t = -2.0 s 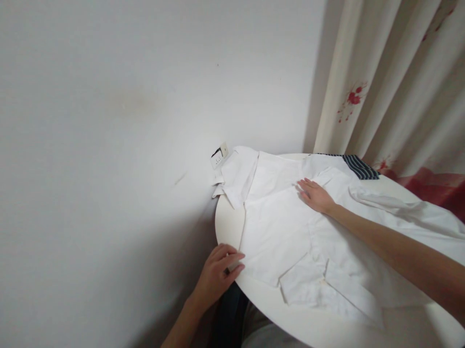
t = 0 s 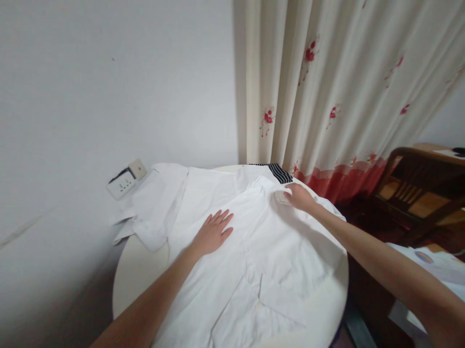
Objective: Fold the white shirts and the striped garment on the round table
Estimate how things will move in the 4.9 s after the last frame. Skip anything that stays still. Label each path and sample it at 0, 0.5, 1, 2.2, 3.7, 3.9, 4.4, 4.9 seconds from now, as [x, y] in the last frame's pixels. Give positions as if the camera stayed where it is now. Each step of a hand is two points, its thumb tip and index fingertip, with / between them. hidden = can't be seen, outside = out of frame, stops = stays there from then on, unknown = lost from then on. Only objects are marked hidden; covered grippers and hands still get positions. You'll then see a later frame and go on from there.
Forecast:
left hand: [231, 229]/[233, 216] [231, 228]/[233, 216] [220, 211]/[225, 207] [232, 171]/[227, 172] unknown
right hand: [285, 192]/[283, 189] [292, 192]/[295, 191] [258, 207]/[250, 205] [321, 222]/[317, 208] [294, 221]/[292, 210] [292, 233]/[291, 217] [298, 209]/[293, 202] [325, 264]/[319, 262]

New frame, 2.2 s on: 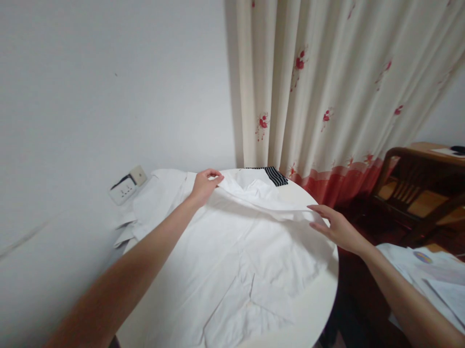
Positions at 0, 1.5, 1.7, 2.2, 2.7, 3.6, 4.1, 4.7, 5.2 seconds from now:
right hand: [311, 223]/[308, 209] [287, 222]/[286, 212] [285, 234]/[285, 219] [292, 211]/[287, 204] [316, 264]/[310, 262] [294, 228]/[289, 219] [286, 230]/[289, 217] [285, 203]/[282, 203] [288, 207]/[286, 203]

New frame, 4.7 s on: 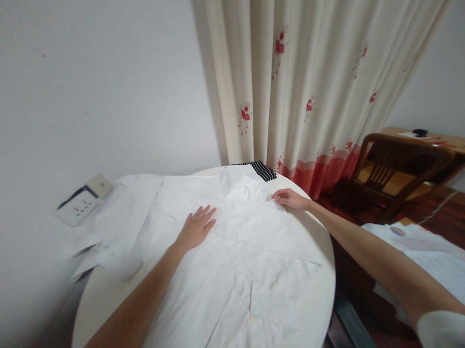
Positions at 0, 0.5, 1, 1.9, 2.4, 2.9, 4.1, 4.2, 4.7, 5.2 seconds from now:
right hand: [276, 200]/[273, 201] [279, 203]/[277, 199] [267, 225]/[261, 210] [277, 202]/[282, 200] [285, 193]/[283, 193] [274, 205]/[273, 196] [306, 227]/[295, 210] [289, 224]/[280, 209] [268, 232]/[263, 217] [267, 231]/[262, 217]

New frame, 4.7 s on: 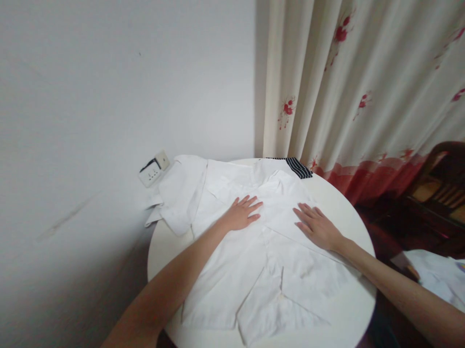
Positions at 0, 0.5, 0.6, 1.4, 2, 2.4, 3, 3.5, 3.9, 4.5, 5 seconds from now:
left hand: [258, 217]/[262, 204] [229, 194]/[229, 188] [232, 185]/[234, 179] [254, 204]/[258, 194] [270, 208]/[266, 192] [253, 203]/[251, 192] [272, 222]/[274, 207] [235, 237]/[239, 219] [224, 276]/[231, 253] [213, 336]/[231, 314] [194, 320]/[215, 310]
right hand: [299, 225]/[294, 210] [299, 224]/[294, 211] [299, 224]/[294, 211] [299, 224]/[294, 210] [300, 224]/[294, 210] [300, 224]/[294, 211] [300, 223]/[295, 210] [303, 223]/[298, 211] [312, 242]/[301, 228] [346, 300]/[326, 276] [347, 288]/[327, 278]

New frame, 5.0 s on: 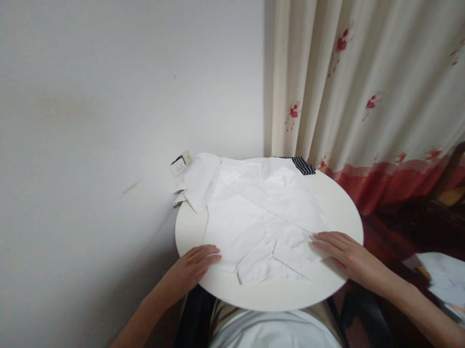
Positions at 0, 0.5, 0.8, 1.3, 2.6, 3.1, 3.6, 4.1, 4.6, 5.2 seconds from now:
left hand: [206, 263]/[221, 260] [210, 254]/[208, 263] [211, 244]/[207, 255] [211, 255]/[209, 261] [246, 238]/[246, 229] [236, 243]/[236, 241] [219, 253]/[216, 259] [211, 259]/[210, 265] [211, 252]/[204, 265] [206, 254]/[208, 252]
right hand: [327, 257]/[311, 247] [323, 244]/[324, 253] [319, 234]/[326, 245] [326, 238]/[329, 246] [293, 237]/[292, 228] [299, 239]/[302, 235] [324, 246]/[327, 247] [330, 250]/[334, 252] [329, 239]/[332, 244] [334, 239]/[334, 237]

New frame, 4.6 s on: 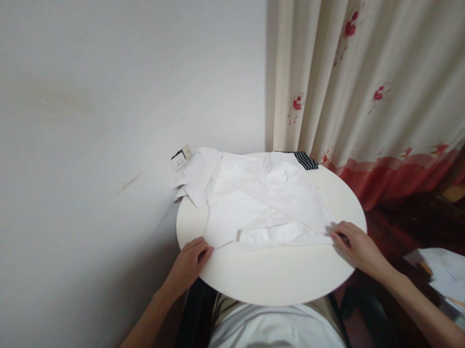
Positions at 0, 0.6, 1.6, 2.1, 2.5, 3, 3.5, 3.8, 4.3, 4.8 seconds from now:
white long-sleeved shirt: [267, 203] [267, 204] [266, 203] [266, 204] [265, 204] [265, 204] [266, 204] [266, 204] [267, 210] [267, 224]
left hand: [213, 247]/[206, 259] [208, 248]/[209, 246] [248, 254]/[254, 230] [220, 257]/[231, 237] [207, 257]/[224, 245] [203, 257]/[217, 250] [203, 255]/[214, 246] [203, 257]/[214, 248] [194, 263]/[208, 256] [184, 282]/[194, 276]
right hand: [332, 234]/[335, 240] [337, 235]/[337, 232] [290, 247]/[286, 222] [320, 247]/[313, 224] [333, 247]/[321, 226] [347, 241]/[327, 235] [340, 244]/[325, 238] [346, 244]/[330, 235] [353, 253]/[337, 246] [377, 272]/[359, 263]

